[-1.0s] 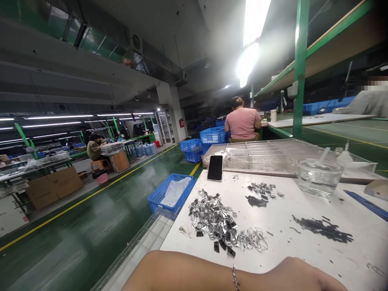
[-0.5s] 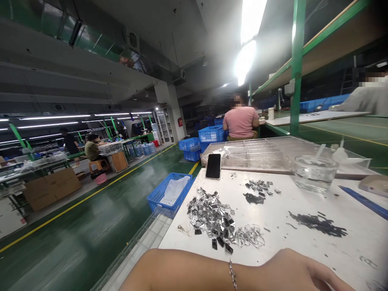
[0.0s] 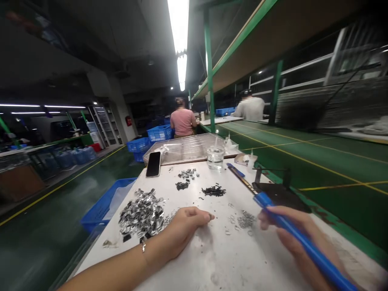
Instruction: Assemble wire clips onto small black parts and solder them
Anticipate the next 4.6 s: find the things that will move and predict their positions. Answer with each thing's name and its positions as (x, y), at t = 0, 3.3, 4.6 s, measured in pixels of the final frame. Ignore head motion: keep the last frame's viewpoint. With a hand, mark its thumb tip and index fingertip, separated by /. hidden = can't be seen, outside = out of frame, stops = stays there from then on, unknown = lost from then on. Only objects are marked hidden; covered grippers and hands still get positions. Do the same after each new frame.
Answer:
blue soldering iron: (280, 218) hidden (298, 229)
small black and silver part: (213, 217) (203, 211) (229, 243)
left hand: (210, 217)/(207, 221) (201, 208)/(200, 214) (228, 240)/(225, 245)

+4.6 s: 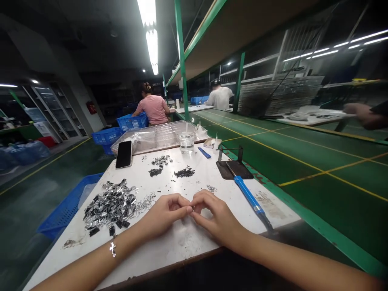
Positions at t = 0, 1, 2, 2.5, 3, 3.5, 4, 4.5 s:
small black and silver part: (192, 209) (199, 199) (194, 203) stops
left hand: (191, 206)/(190, 211) (200, 167)/(195, 168) (192, 201)/(192, 203) (195, 207)/(192, 207) (193, 208)/(189, 210) (193, 206)/(191, 207) (192, 204)/(190, 203) (189, 213)/(194, 207)
right hand: (193, 210)/(192, 208) (199, 202)/(199, 199) (193, 210)/(196, 204) (193, 210)/(194, 208) (194, 214)/(193, 211) (195, 213)/(194, 208) (195, 208)/(194, 203) (195, 205)/(193, 202)

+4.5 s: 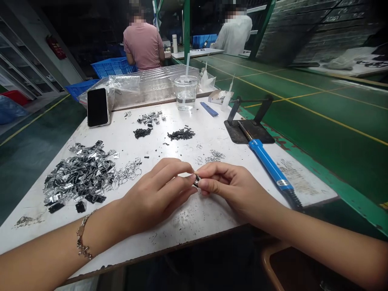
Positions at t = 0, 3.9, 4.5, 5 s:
blue soldering iron: (262, 155) (262, 156) (358, 133) (381, 189)
small black and silver part: (197, 181) (178, 163) stops
left hand: (188, 191)/(197, 186) (174, 158)/(177, 164) (170, 158)/(176, 161) (172, 160)/(178, 166)
right hand: (199, 184)/(196, 178) (283, 161)/(267, 165) (331, 141)/(337, 128) unknown

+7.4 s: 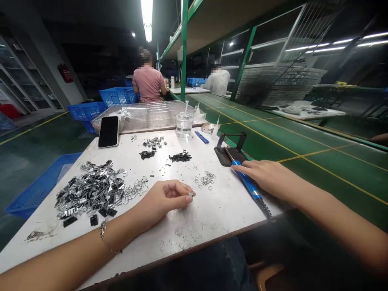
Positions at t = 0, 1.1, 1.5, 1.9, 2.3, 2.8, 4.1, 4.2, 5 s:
small black and silver part: (192, 195) (204, 194) (200, 200) (201, 202) (202, 205) (202, 202) (200, 208) stops
left hand: (193, 200)/(188, 200) (191, 192)/(194, 194) (195, 191)/(199, 192) (200, 199)/(203, 199) (201, 203)/(197, 204) (200, 202)/(199, 203) (194, 211)/(198, 210) stops

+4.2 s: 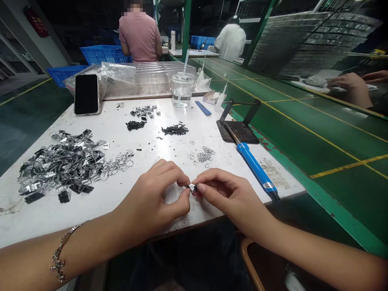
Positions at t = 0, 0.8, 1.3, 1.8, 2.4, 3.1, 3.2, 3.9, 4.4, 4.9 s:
small black and silver part: (192, 187) (192, 189) (193, 190) (192, 188) (193, 189) (193, 189) (192, 189) (194, 198) (193, 189) (192, 185)
left hand: (185, 190)/(189, 190) (184, 190)/(190, 191) (186, 194)/(188, 194) (187, 190)/(188, 193) (188, 191)/(189, 194) (184, 192)/(183, 194) (184, 192)/(184, 195) (185, 199)/(184, 208) (189, 194)/(188, 194) (190, 186)/(191, 198)
right hand: (197, 188)/(195, 185) (199, 195)/(195, 188) (197, 194)/(193, 188) (195, 192)/(194, 187) (195, 191)/(195, 187) (196, 192)/(194, 184) (196, 191)/(193, 185) (199, 203)/(199, 201) (196, 193)/(197, 188) (194, 188)/(195, 183)

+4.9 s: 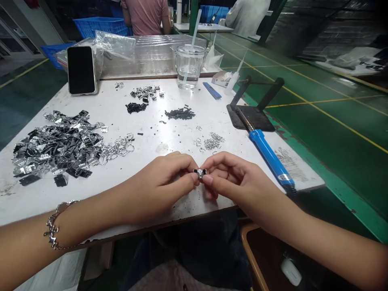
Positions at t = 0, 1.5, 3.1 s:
small black and silver part: (200, 173) (205, 175) (185, 147)
left hand: (198, 175)/(198, 187) (200, 185)/(221, 165) (182, 140)/(189, 148)
right hand: (202, 177)/(204, 171) (215, 171)/(217, 170) unknown

